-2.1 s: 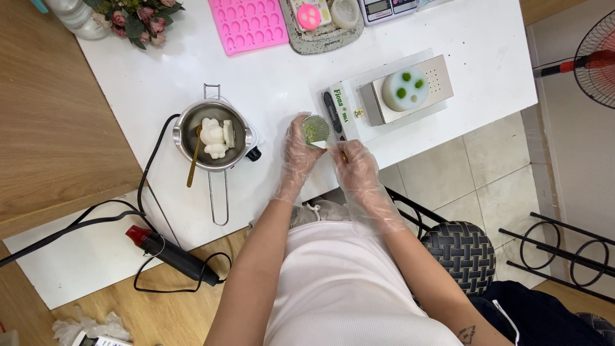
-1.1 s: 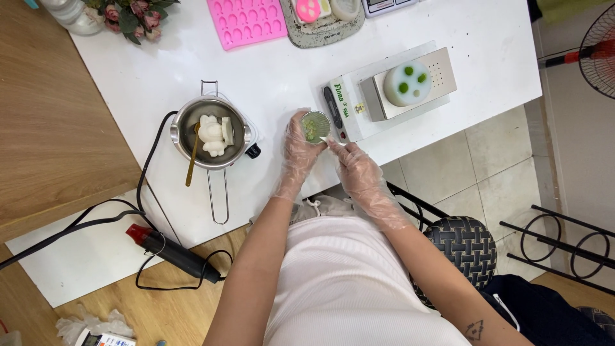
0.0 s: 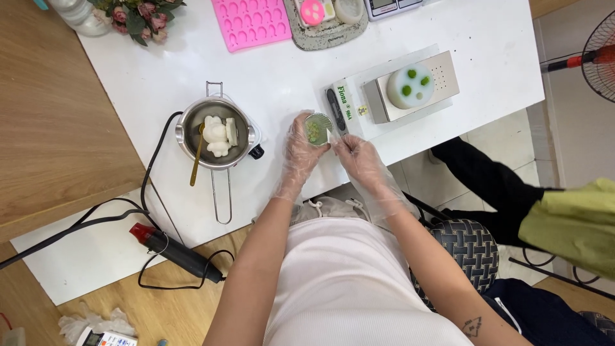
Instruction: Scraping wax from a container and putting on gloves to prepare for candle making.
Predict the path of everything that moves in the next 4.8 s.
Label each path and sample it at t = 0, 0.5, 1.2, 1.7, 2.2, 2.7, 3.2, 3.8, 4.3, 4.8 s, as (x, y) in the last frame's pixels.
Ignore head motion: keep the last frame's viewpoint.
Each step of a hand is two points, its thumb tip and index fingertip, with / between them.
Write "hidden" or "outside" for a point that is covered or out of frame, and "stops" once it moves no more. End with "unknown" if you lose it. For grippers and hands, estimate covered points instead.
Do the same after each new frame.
yellow-handled scraper with white blade: (340, 143) (353, 160) (350, 127) (345, 129) (342, 119) (333, 124) hidden hidden (328, 131) (342, 126)
right hand: (334, 142)/(338, 154) (346, 162)/(348, 170) (347, 122)/(357, 130) (328, 133)/(344, 140) (336, 125)/(345, 122) (340, 114)/(340, 112) (333, 131)/(347, 134) (338, 137)/(350, 138) (321, 139)/(340, 149) (351, 128)/(344, 119)

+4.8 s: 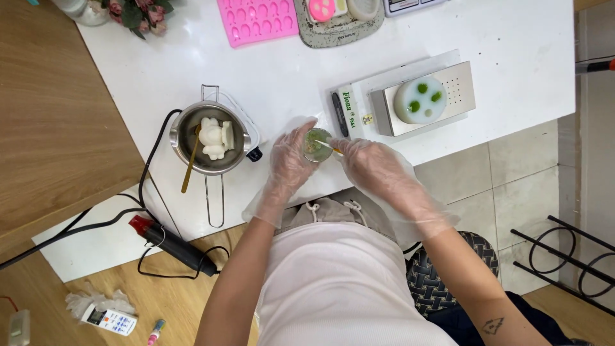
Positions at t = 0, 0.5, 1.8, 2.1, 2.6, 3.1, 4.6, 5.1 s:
yellow-handled scraper with white blade: (337, 151) (343, 151) hidden (318, 154) (317, 157) (322, 154) stops
left hand: (326, 160)/(314, 120) (324, 156)/(299, 118) (332, 157)/(310, 132) stops
right hand: (346, 154)/(341, 143) (344, 143)/(336, 137) (339, 147)/(348, 149) (339, 141)/(349, 141) (335, 152)/(349, 150) (333, 153)/(350, 145) (329, 154)/(350, 151) (334, 153)/(353, 151)

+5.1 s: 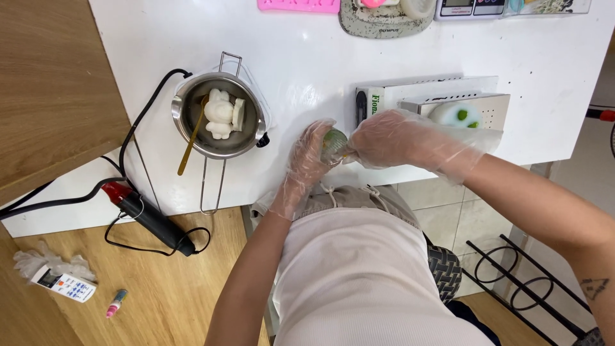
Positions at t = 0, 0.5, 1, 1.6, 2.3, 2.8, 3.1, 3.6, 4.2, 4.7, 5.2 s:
right hand: (355, 153)/(375, 155) (344, 158)/(356, 161) (341, 160)/(369, 161) (363, 156)/(384, 156) (342, 162)/(367, 161) (348, 148)/(366, 151) (346, 148)/(362, 149) (354, 153)/(373, 154) (347, 155)/(376, 152) (341, 154)/(368, 157) (355, 151)/(376, 153)

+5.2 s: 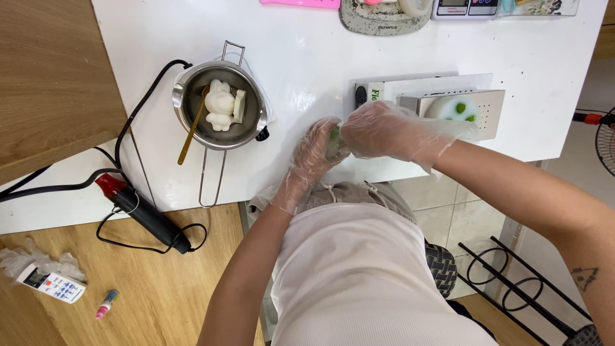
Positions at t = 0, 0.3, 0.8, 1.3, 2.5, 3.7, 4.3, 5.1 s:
ribbed glass with green wax: (335, 142) (337, 140) (334, 144) (337, 147) (332, 149) (333, 142) (346, 132) (351, 115)
yellow-handled scraper with white blade: hidden hidden hidden hidden hidden hidden (374, 143) (373, 126)
left hand: (346, 154)/(336, 120) (348, 155)/(338, 119) (350, 155)/(340, 119) (352, 157)/(343, 122) (346, 160)/(338, 124) (345, 156)/(336, 120) (353, 135)/(344, 102) (348, 124)/(354, 83)
right hand: (356, 144)/(377, 146) (353, 146)/(379, 147) (357, 140)/(358, 134) (349, 150)/(367, 150) (341, 152)/(357, 153) (343, 155)/(368, 156) (391, 150)/(374, 131) (391, 134)/(395, 122)

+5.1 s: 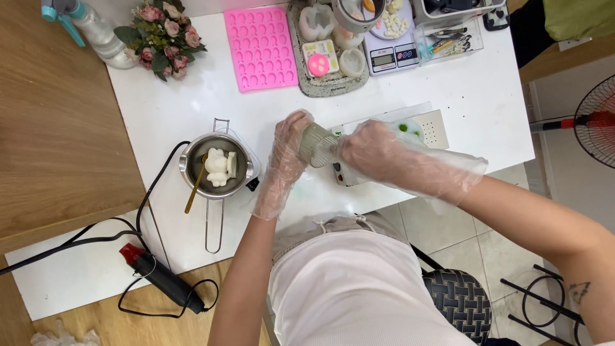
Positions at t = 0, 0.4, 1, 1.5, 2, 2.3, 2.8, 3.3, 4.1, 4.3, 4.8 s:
ribbed glass with green wax: (318, 145) (321, 144) (308, 141) (310, 141) (300, 138) (304, 141) (298, 137) (301, 140) (307, 135) (312, 137) (313, 138)
yellow-handled scraper with white blade: (337, 149) (331, 149) (325, 142) (321, 146) (323, 142) (323, 144) (324, 147) (317, 152) (354, 162) (348, 147) (350, 153)
left hand: (321, 154)/(310, 120) (329, 154)/(316, 118) (325, 146)/(302, 115) (327, 141)/(301, 113) (319, 139)/(288, 112) (321, 144)/(293, 113) (309, 136)/(287, 108) (315, 147)/(290, 112) (325, 147)/(297, 114) (333, 150)/(305, 118) (327, 151)/(307, 125)
right hand: (352, 151)/(353, 142) (354, 148)/(353, 141) (330, 152)/(339, 151) (334, 145)/(343, 146) (330, 149)/(323, 148) (321, 160)/(312, 153) (330, 159)/(315, 146) (328, 162)/(331, 154) (368, 184)/(361, 162) (359, 162)/(356, 149) (363, 164)/(357, 157)

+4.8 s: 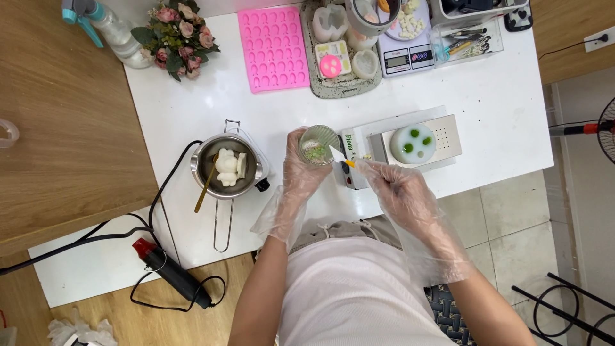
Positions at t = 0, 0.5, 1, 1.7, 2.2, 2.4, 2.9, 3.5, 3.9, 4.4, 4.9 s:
ribbed glass with green wax: (318, 145) (320, 146) (327, 153) (313, 131) (324, 133) (323, 133) (322, 133) (326, 136) (321, 135) (333, 144) (327, 143)
yellow-handled scraper with white blade: (353, 164) (361, 174) (360, 164) (345, 137) (351, 144) (353, 144) (359, 150) (362, 147) (363, 154) (365, 145) (365, 158)
left hand: (332, 158)/(312, 132) (333, 163)/(313, 134) (343, 169)/(322, 140) (331, 149)/(309, 120) (344, 154)/(318, 127) (346, 154)/(318, 129) (346, 154)/(318, 128) (349, 160)/(323, 135) (346, 157)/(320, 128) (354, 170)/(332, 136) (351, 171)/(329, 135)
right hand: (366, 176)/(360, 168) (377, 182)/(370, 179) (376, 162)/(380, 183) (354, 145)/(344, 153) (358, 163)/(349, 136) (362, 163)/(356, 140) (370, 173)/(363, 150) (369, 164)/(367, 142) (372, 172)/(368, 156) (371, 158)/(370, 138) (376, 176)/(373, 160)

